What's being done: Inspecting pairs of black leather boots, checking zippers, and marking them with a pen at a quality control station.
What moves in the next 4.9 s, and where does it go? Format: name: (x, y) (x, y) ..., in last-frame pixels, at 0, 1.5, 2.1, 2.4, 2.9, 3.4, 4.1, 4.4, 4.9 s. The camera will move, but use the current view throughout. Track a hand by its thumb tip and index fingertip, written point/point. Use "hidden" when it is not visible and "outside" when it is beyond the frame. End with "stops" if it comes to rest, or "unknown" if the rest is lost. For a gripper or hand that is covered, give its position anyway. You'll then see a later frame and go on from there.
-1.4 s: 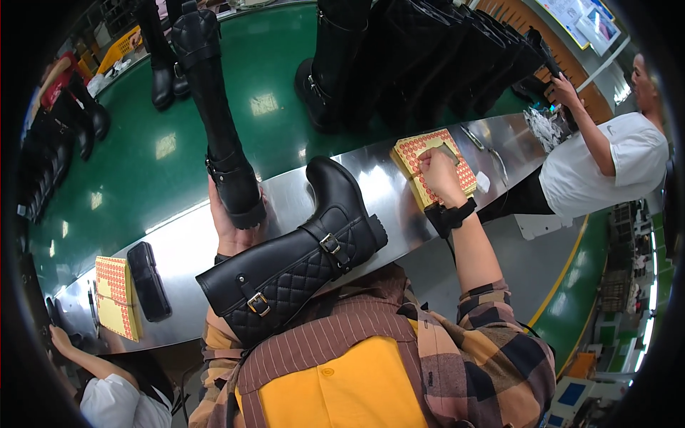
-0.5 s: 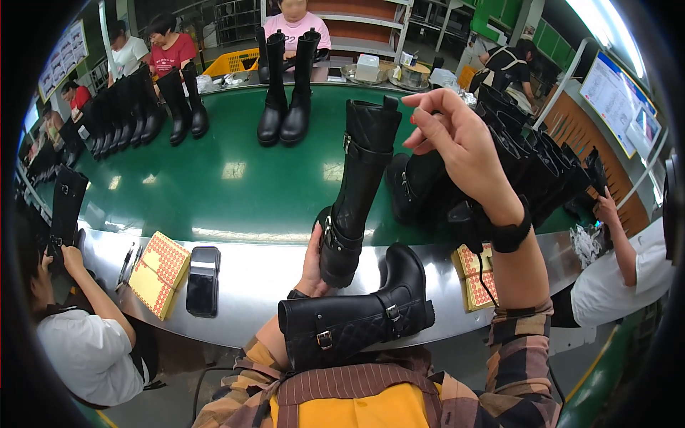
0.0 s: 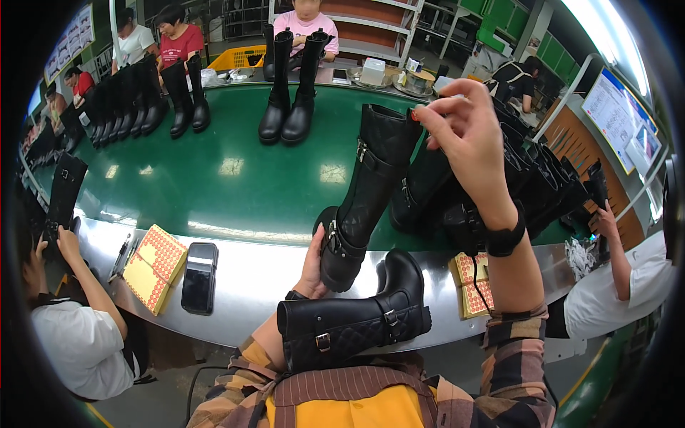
black buckled leather boot: (367, 198) (331, 266) (288, 225) (311, 106) (309, 88) (330, 102) stops
black buckled leather boot: (362, 319) (389, 264) (343, 264) (347, 134) (331, 102) (346, 103) stops
small red sticker: (414, 116) (315, 264) (246, 215) (272, 123) (298, 59) hidden hidden hidden hidden
pair of tall black boots: (423, 190) (423, 190) (423, 190) (423, 190) (423, 190) (423, 190) (365, 147) (241, 123) (220, 132)
left hand: (320, 225)/(350, 225) (321, 338)/(298, 275) (335, 273)/(323, 264) (336, 127)/(322, 126) (324, 107)/(308, 111) (405, 201)/(394, 176) (351, 159)/(336, 165) (241, 146)/(229, 147) (227, 171)/(203, 174)
right hand: (429, 113)/(441, 103) (375, 263)/(367, 250) (433, 245)/(425, 248) (444, 243)/(438, 246) (414, 264)/(409, 267) (415, 252)/(407, 257) (426, 242)/(420, 245) (425, 242)/(419, 246) (419, 251)/(419, 246)

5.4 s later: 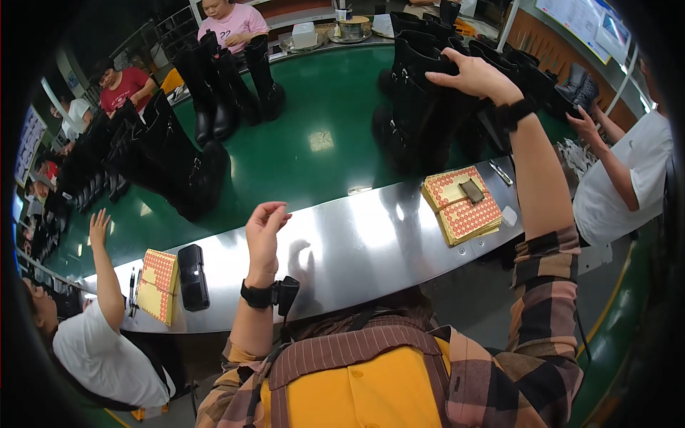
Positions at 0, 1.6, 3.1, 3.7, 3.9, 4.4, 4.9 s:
tall black quilted zip boot: (412, 109) (251, 206) (254, 206) (250, 208) (256, 215) (251, 212) (244, 208)
tall black quilted zip boot: (455, 118) (435, 171) stops
left hand: (279, 209)/(282, 205) (253, 269)/(220, 244) (232, 224)/(208, 208) (242, 269)/(139, 310) (308, 279)/(257, 257) (316, 274)/(305, 266) (316, 266)/(297, 254)
right hand: (428, 77)/(442, 50) (428, 219)/(444, 206) (311, 225)/(315, 203) (343, 262)/(339, 248) (323, 253)/(327, 249) (308, 233)/(317, 253) (310, 219)/(307, 241)

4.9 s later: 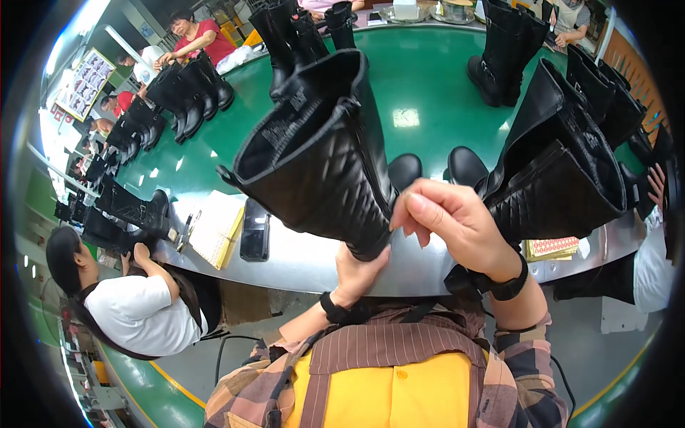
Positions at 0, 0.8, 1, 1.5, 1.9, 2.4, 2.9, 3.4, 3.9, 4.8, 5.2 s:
tall black quilted zip boot: (332, 171) (311, 149) (311, 149) (311, 149) (311, 149) (311, 149) (311, 149) (311, 149) (320, 157) (330, 191) (302, 181)
tall black quilted zip boot: (541, 177) (547, 181) (547, 177) (551, 166) (555, 172) (559, 176) (548, 170) (534, 172) (532, 172) (510, 188) (535, 179)
left hand: (387, 246)/(371, 229) (467, 222)/(464, 222) (473, 224)/(468, 232) (553, 160)/(544, 209) (511, 179)/(531, 134) (515, 175)/(554, 144) (493, 185)/(521, 168) (351, 256)/(267, 235) (369, 236)/(354, 200) (385, 222)/(410, 206) (391, 222)/(402, 204)
right hand: (408, 201)/(396, 224) (485, 241)/(494, 227) (490, 242)/(496, 227) (479, 244)/(497, 213) (480, 244)/(489, 219) (536, 238)/(547, 189) (554, 81)/(541, 105) (561, 234)/(547, 207) (484, 243)/(491, 219) (489, 221)/(466, 207) (470, 220)/(466, 198)

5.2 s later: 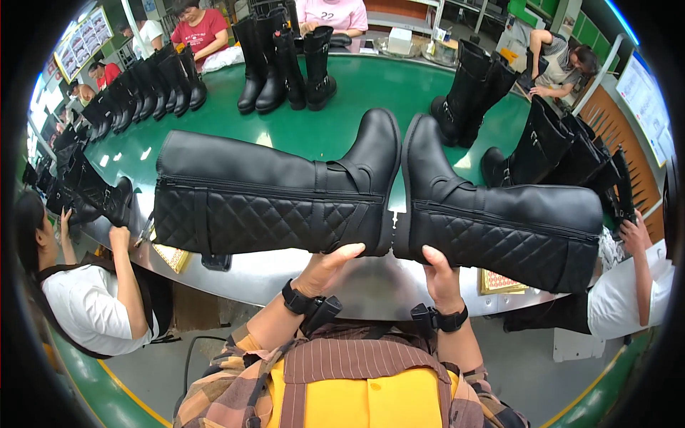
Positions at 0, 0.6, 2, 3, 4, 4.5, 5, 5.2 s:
tall black quilted zip boot: (278, 198) (262, 185) (287, 189) stops
tall black quilted zip boot: (492, 219) (492, 207) (502, 242) stops
left hand: (356, 246)/(367, 231) (332, 247)/(328, 229) (423, 254)/(436, 236) (430, 253)/(438, 235) (432, 259)/(429, 246) (429, 268)/(431, 265) (432, 267)/(433, 261) (420, 265)/(419, 260)
right hand: (428, 251)/(426, 231) (446, 246)/(448, 229) (462, 289)/(461, 270) (459, 289)/(461, 269) (457, 290)/(458, 271) (454, 291)/(456, 274) (459, 289)/(462, 270) (464, 285)/(461, 270)

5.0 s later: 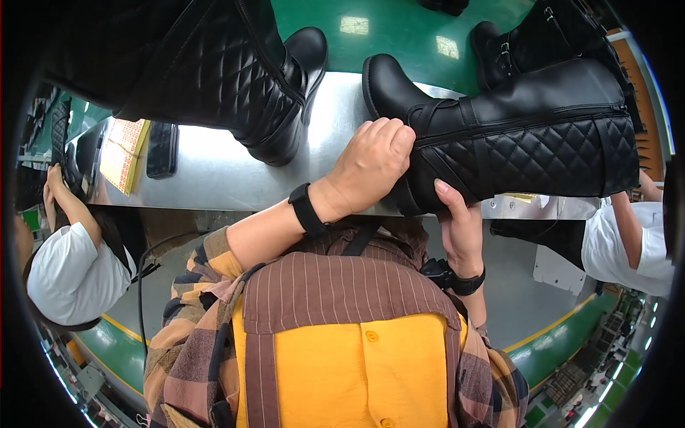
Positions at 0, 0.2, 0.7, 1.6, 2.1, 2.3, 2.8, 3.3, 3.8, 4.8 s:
tall black quilted zip boot: (203, 66) (203, 66) (203, 66) (214, 65) (233, 80) (215, 83) (258, 146) (493, 179) (419, 29) outside
tall black quilted zip boot: (505, 137) (499, 137) (487, 138) (486, 108) (505, 121) (514, 126) (425, 168) (440, 34) (564, 44) outside
left hand: (403, 152)/(403, 144) (386, 147)/(384, 141) (337, 146)/(346, 132) (291, 120)/(293, 93) (315, 125)/(342, 102) (322, 128)/(333, 97) (347, 152)/(335, 91) (329, 80)/(342, 56) (283, 86)/(324, 78) (223, 88)/(264, 68)
right hand: (438, 186)/(445, 160) (445, 181)/(443, 159) (456, 176)/(445, 159) (433, 137)/(428, 117) (460, 156)/(432, 130) (435, 150)/(431, 119) (371, 128)/(373, 103) (435, 111)/(413, 90) (443, 110)/(411, 91) (437, 83)/(401, 67)

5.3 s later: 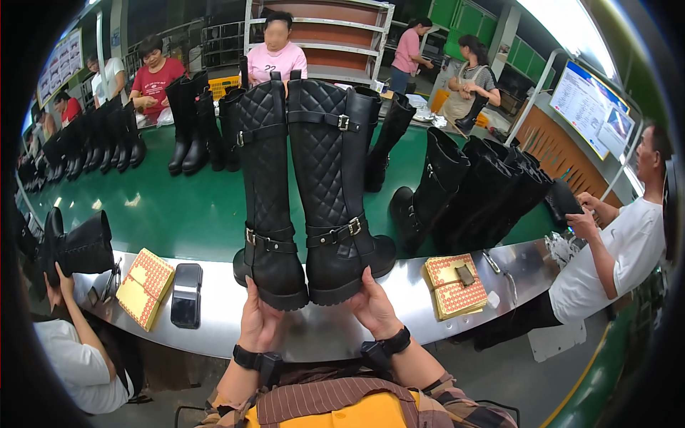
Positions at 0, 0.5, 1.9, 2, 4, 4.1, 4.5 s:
tall black quilted zip boot: (265, 193) (266, 193) (276, 207) (275, 207) (311, 205) stops
tall black quilted zip boot: (333, 193) (330, 196) (340, 193) (340, 193) (354, 209) stops
left hand: (246, 278)/(270, 267) (248, 279)/(270, 269) (249, 278)/(269, 269) (249, 278)/(269, 269) (275, 277)/(321, 274) stops
right hand: (367, 267)/(347, 261) (364, 268)/(345, 264) (374, 266)/(351, 263) (374, 266)/(351, 262) (365, 287)/(351, 307) (367, 285)/(353, 305) (366, 284)/(357, 304)

